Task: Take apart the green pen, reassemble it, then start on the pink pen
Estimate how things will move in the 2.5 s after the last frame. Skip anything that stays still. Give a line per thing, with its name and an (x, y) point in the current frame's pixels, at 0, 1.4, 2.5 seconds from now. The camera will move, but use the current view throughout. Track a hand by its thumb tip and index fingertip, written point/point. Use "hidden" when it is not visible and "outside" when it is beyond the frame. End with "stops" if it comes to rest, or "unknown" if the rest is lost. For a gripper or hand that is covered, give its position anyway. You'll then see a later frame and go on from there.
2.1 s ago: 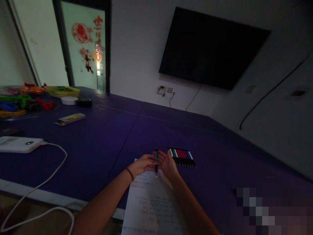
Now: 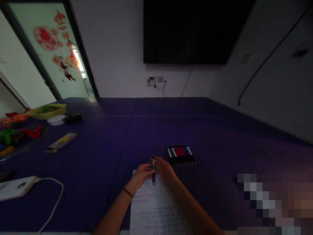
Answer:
left hand: (155, 172)/(155, 167) (150, 164)/(153, 165) (155, 174)/(156, 166)

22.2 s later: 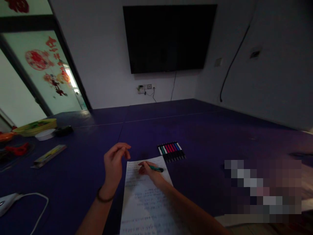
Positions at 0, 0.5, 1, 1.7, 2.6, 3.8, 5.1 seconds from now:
green pen with black grip: (154, 168) (155, 165) (153, 164) stops
left hand: (126, 150)/(129, 152) (141, 160)/(142, 158) (146, 188)/(146, 175) (151, 154)/(153, 149) (147, 153)/(146, 148) (159, 151)/(157, 144) (156, 146)/(155, 140)

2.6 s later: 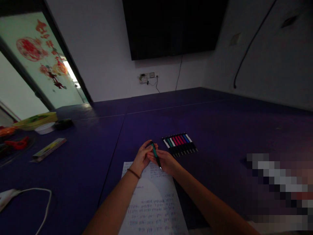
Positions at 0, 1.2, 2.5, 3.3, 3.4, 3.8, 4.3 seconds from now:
green pen with black grip: (156, 155) (157, 157) (157, 157) (158, 147) (159, 148) (161, 146) (164, 146)
left hand: (153, 147)/(151, 140) (165, 144)/(162, 136) (162, 138)/(160, 132) (157, 142)/(156, 139) (157, 141)/(156, 139) (159, 143)/(159, 138) (160, 144)/(161, 138)
right hand: (154, 152)/(151, 152) (156, 158)/(155, 158) (156, 157)/(156, 158) (160, 153)/(161, 152) (161, 155)/(161, 154) (165, 155)/(162, 157) (167, 155)/(163, 155)

